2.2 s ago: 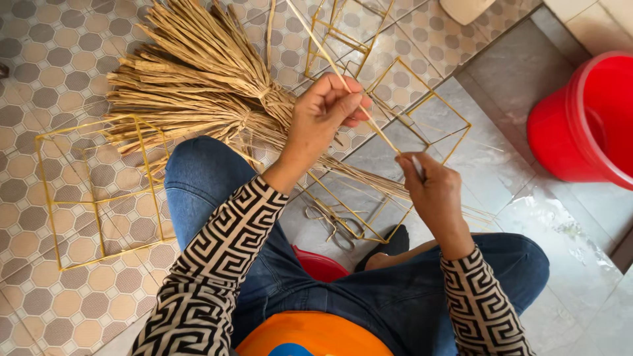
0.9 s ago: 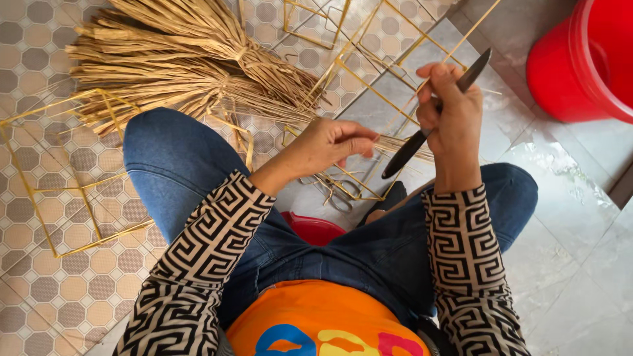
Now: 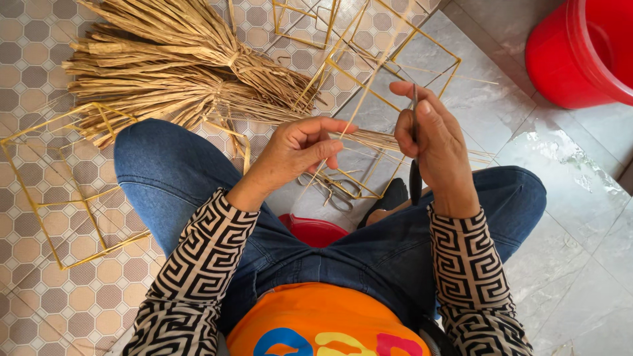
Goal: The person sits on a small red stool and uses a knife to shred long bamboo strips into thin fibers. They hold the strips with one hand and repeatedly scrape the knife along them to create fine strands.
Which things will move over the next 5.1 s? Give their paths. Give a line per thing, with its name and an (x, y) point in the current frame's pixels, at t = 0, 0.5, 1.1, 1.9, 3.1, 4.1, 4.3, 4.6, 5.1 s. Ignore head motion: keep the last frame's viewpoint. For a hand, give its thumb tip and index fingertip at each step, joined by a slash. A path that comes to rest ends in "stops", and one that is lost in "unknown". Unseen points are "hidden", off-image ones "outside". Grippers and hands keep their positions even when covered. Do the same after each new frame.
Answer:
black-handled knife: (415, 143) (401, 165) (401, 170) (396, 161) (380, 153) (375, 149) (374, 148) (391, 160) (388, 151)
long thin bamboo strip: (358, 107) (401, 108) (398, 117) (391, 127) (392, 119) (389, 118) (387, 121) (391, 121) (397, 121)
left hand: (341, 146)/(353, 129) (359, 154)/(369, 145) (365, 154)/(370, 146) (366, 159)/(365, 160) (358, 157)/(357, 158) (360, 157)/(357, 156) (365, 158)/(359, 158) (366, 159)/(362, 157) (359, 162)/(357, 162)
right hand: (429, 99)/(393, 88) (387, 135)/(378, 121) (385, 146)/(380, 126) (384, 144)/(380, 132) (377, 149)/(369, 137) (377, 149)/(370, 139) (377, 150)/(372, 143) (382, 146)/(375, 136) (389, 147)/(385, 136)

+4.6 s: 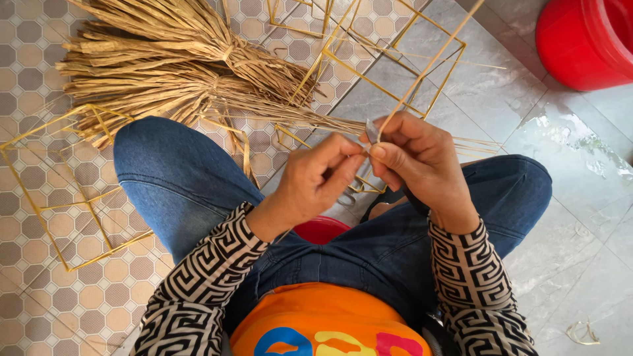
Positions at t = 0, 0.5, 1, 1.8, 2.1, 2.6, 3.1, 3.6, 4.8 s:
black-handled knife: (386, 161) (384, 151) (399, 164) (446, 132) (503, 117) (407, 155) (418, 153) (420, 145) (431, 140)
long thin bamboo strip: (386, 121) (392, 120) (381, 128) (387, 138) (430, 117) (357, 143) (380, 122) (378, 113) (445, 60)
left hand: (360, 160)/(356, 158) (354, 163)/(351, 163) (360, 157)/(361, 152) (343, 187)/(334, 193) (328, 195)/(320, 201) (334, 176)/(331, 181) (309, 118)/(318, 112) (245, 108)/(251, 104) outside
right hand: (376, 146)/(370, 136) (384, 147)/(380, 136) (381, 138)/(379, 128) (448, 93)/(441, 86) (525, 64)/(520, 53) (395, 116)/(382, 87) (414, 109)/(404, 91) (418, 98)/(411, 78) (437, 82)/(429, 65)

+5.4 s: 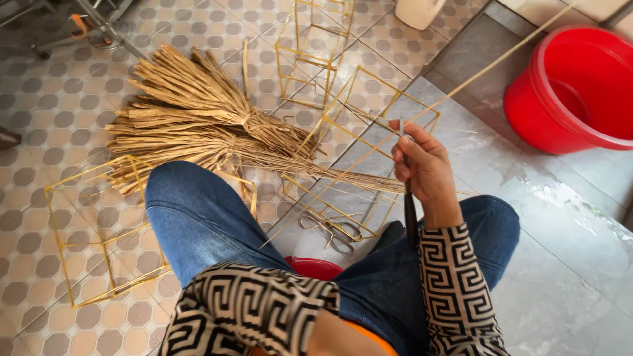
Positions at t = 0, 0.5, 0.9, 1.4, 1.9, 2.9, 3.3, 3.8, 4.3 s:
black-handled knife: (408, 183) (431, 180) (407, 179) (345, 241) (373, 208) (356, 219) stops
long thin bamboo strip: (415, 117) (428, 132) (357, 141) (336, 140) (382, 162) (409, 152) (401, 150) (398, 151) (421, 158)
left hand: outside (340, 158)/(346, 144) (337, 166)/(350, 162) (321, 165)/(334, 160) (341, 197)/(355, 189) (341, 207)/(341, 201) (337, 211)/(337, 203) stops
right hand: (405, 138)/(396, 125) (442, 139)/(433, 122) (411, 141)/(401, 127) (345, 222)/(335, 218) (373, 196)/(368, 169) (350, 212)/(347, 192) (348, 210)/(344, 197) (346, 209)/(341, 199) (348, 211)/(346, 191)

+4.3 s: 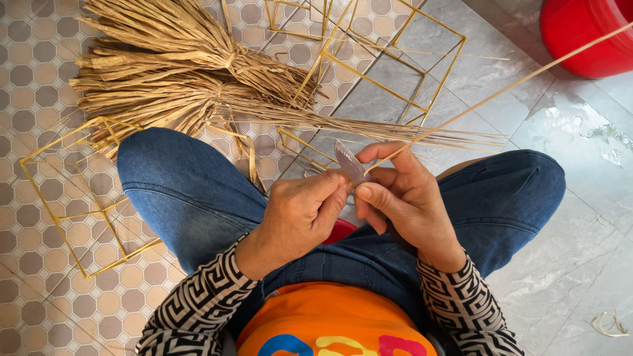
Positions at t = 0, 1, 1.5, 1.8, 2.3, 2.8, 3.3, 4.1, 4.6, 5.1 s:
black-handled knife: (370, 194) (412, 183) (410, 176) (383, 184) (407, 168) (385, 177) (427, 151) (402, 176) (431, 163) (416, 148)
long thin bamboo strip: (465, 112) (466, 106) (443, 111) (398, 129) (410, 127) (393, 130) (411, 132) (379, 141) (371, 143) (353, 152)
left hand: (349, 188)/(351, 178) (355, 199)/(363, 183) (334, 198)/(347, 185) (345, 186)/(356, 179) (346, 187)/(355, 185) (357, 181)/(354, 186) (346, 197)/(348, 203) (344, 186)/(346, 189) (335, 186)/(347, 190) (343, 163)/(352, 164)
right hand: (364, 185)/(361, 159) (403, 176)/(406, 142) (399, 162)/(398, 143) (371, 180)/(363, 152) (399, 155)/(396, 132) (374, 169)/(369, 149) (418, 134)/(410, 118) (386, 152)/(378, 127) (427, 129)/(422, 106) (408, 123)/(406, 125)

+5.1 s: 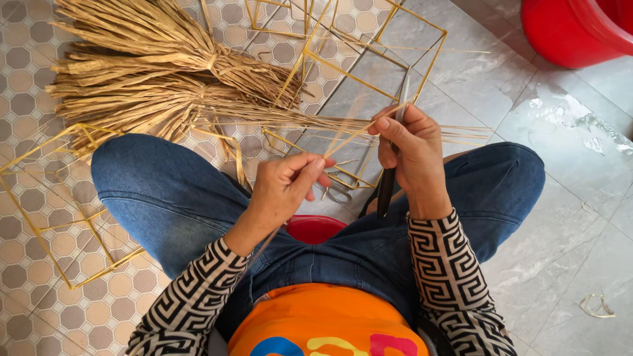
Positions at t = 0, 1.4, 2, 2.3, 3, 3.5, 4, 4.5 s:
black-handled knife: (394, 143) (318, 160) (364, 145) (354, 147) (332, 162) (415, 65) (372, 77) (339, 91)
long thin bamboo strip: (331, 150) (230, 148) (226, 154) (234, 148) (262, 129) (343, 98) (353, 35) (343, 30)
left hand: (321, 161)/(332, 162) (225, 118)/(227, 105) (216, 118)/(230, 115) (229, 120)/(236, 113) (263, 127)/(267, 121) (326, 124)/(335, 120) (317, 81)/(327, 74) (304, 84)/(308, 75)
right hand: (385, 119)/(383, 121) (306, 166)/(313, 161) (359, 107)/(355, 101) (334, 121)/(333, 111) (315, 135)/(301, 123) (404, 30)/outside (356, 58)/(344, 38) (324, 76)/(309, 63)

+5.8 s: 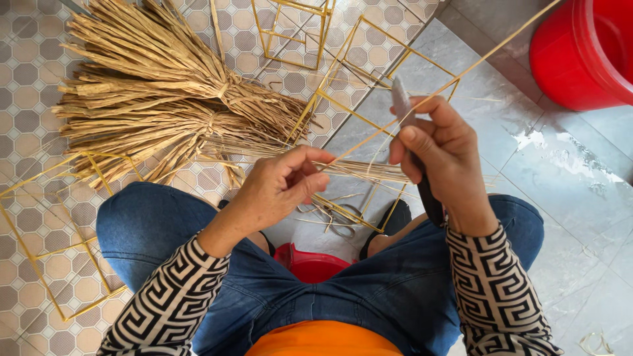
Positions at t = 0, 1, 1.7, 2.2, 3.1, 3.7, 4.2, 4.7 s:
black-handled knife: (416, 151) (482, 139) (488, 136) (403, 158) (398, 171) (411, 165) (408, 168) (417, 164)
long thin bamboo strip: (425, 101) (483, 97) (491, 87) (432, 85) (443, 95) (427, 103) (431, 95) (447, 97)
left hand: (326, 179)/(330, 164) (317, 178)/(328, 172) (245, 123)/(238, 101) (348, 152)/(356, 146) (329, 177)/(331, 166) (348, 188)/(354, 176) (354, 192)/(360, 180) (344, 186)/(348, 179)
right hand: (406, 127)/(400, 111) (490, 110)/(482, 87) (498, 101)/(500, 85) (393, 135)/(391, 103) (390, 148)/(373, 135) (404, 142)/(388, 128) (399, 145)/(385, 126) (411, 137)/(396, 129)

